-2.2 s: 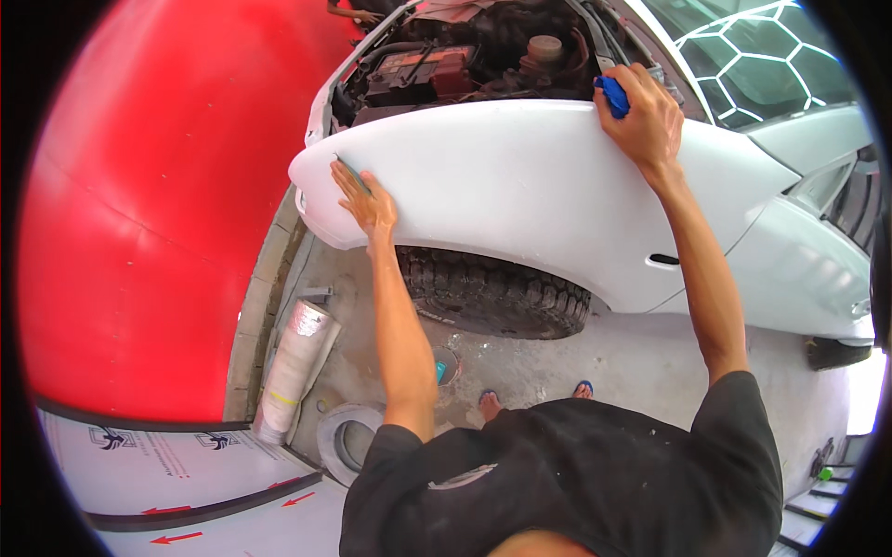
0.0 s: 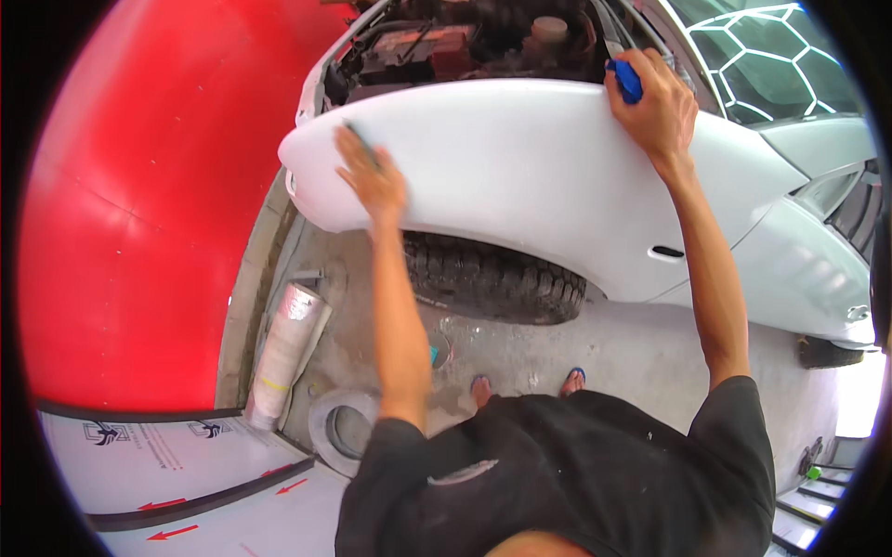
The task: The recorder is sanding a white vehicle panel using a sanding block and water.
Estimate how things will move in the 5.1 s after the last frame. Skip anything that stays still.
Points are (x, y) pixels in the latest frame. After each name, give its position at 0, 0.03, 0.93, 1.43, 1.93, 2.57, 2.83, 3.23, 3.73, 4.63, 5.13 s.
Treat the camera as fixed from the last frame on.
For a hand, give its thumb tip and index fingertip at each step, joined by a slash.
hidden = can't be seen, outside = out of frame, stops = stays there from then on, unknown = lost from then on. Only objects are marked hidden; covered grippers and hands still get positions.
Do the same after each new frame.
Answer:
gray-green sanding pad: (362, 148) (343, 143) (356, 186) (448, 202) (476, 186) (474, 217) (439, 222) (439, 223) (475, 226) (388, 221) (436, 216)
blue water squirt bottle: (626, 81) (622, 78) (614, 72) (480, 129) (471, 147) (487, 56) (484, 56) (482, 55) (489, 56) stops
left hand: (392, 145)/(351, 131) (360, 136)/(324, 129) (372, 179)/(339, 176) (466, 195)/(418, 193) (500, 186)/(451, 182) (471, 207)/(431, 209) (445, 216)/(417, 216) (447, 219)/(420, 217) (487, 225)/(455, 221) (394, 223)/(383, 222) (446, 222)/(424, 214)
right hand: (614, 74)/(622, 63) (611, 73)/(620, 62) (602, 70)/(601, 55) (463, 146)/(488, 119) (470, 142)/(457, 139) (467, 91)/(474, 56) (465, 87)/(469, 54) (460, 83)/(475, 55) (468, 86)/(476, 54) (464, 87)/(481, 62) (469, 86)/(480, 60)

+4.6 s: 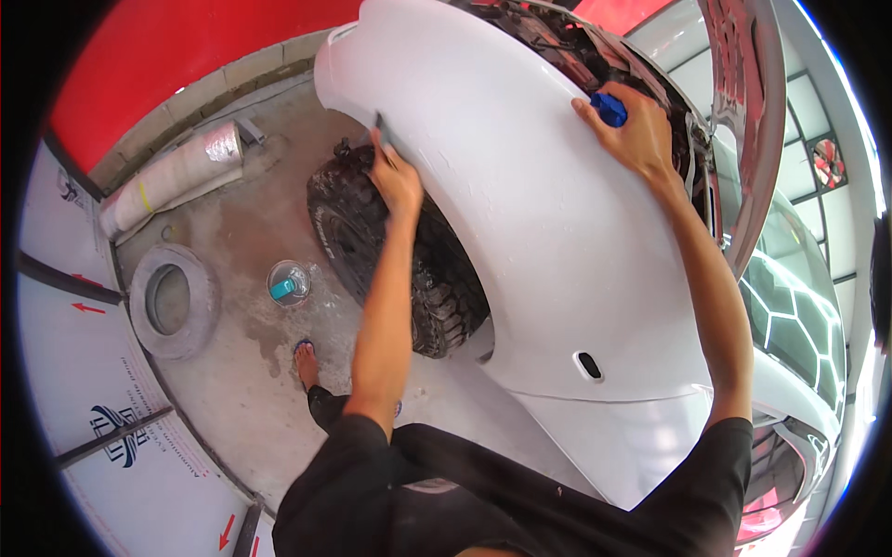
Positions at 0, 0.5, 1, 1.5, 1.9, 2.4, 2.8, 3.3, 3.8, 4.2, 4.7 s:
gray-green sanding pad: (385, 136) (431, 170) (488, 229) (439, 149) (433, 141) (495, 211) (457, 187) (383, 101) (398, 107) (413, 92) (459, 145)
blue water squirt bottle: (609, 109) (611, 112) (606, 112) (598, 104) (592, 100) (600, 112) (592, 116) (591, 107) (598, 118) (590, 118) (601, 131)
left hand: (390, 141)/(379, 134) (435, 182)/(422, 158) (487, 241)/(482, 209) (443, 168)/(434, 138) (440, 159)/(426, 129) (488, 224)/(483, 190) (462, 196)/(447, 167) (387, 110)/(374, 96) (404, 121)/(393, 104) (419, 111)/(405, 84) (481, 173)/(453, 126)
right hand: (577, 106)/(602, 106) (580, 110)/(601, 105) (577, 108)/(599, 102) (571, 103)/(593, 99) (562, 102)/(585, 96) (575, 107)/(597, 108) (572, 111)/(594, 113) (569, 108)/(590, 111) (577, 113)/(598, 117) (571, 112)/(591, 116) (582, 124)/(602, 128)

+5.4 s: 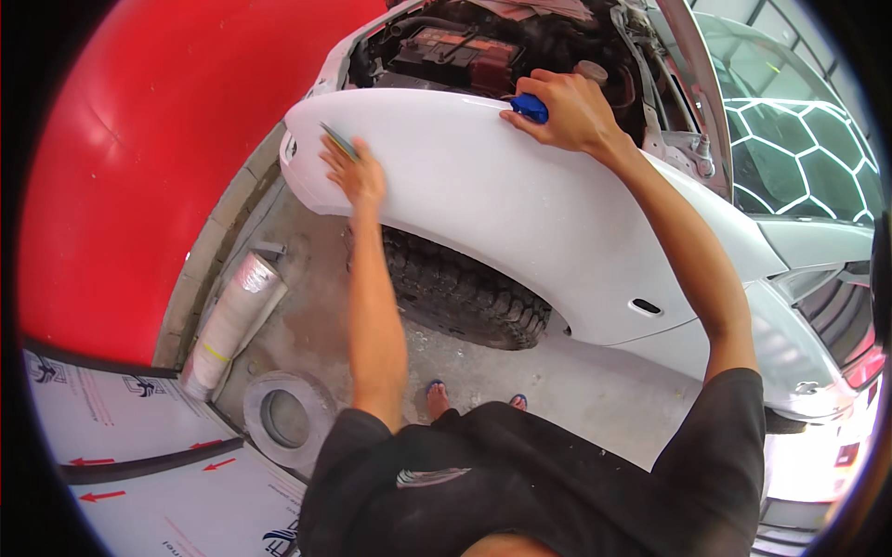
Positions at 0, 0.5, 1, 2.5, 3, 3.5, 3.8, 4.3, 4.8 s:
gray-green sanding pad: (341, 143) (433, 191) (459, 215) (440, 213) (372, 188) (385, 193) (352, 190) (414, 207) (484, 241)
blue water squirt bottle: (528, 107) (546, 111) (547, 107) (535, 105) (535, 105) (538, 106) (528, 108) (534, 106) (538, 103)
left hand: (372, 142)/(335, 139) (458, 195)/(410, 171) (479, 219)/(432, 191) (454, 230)/(429, 209) (381, 197)/(366, 186) (395, 204)/(379, 194) (371, 205)/(361, 202) (427, 216)/(406, 197) (496, 256)/(478, 231)
right hand: (511, 116)/(531, 103) (527, 116)/(544, 104) (530, 115)/(545, 101) (515, 113)/(531, 95) (517, 113)/(533, 96) (522, 110)/(535, 95) (509, 116)/(528, 102) (518, 114)/(534, 101) (519, 112)/(533, 94)

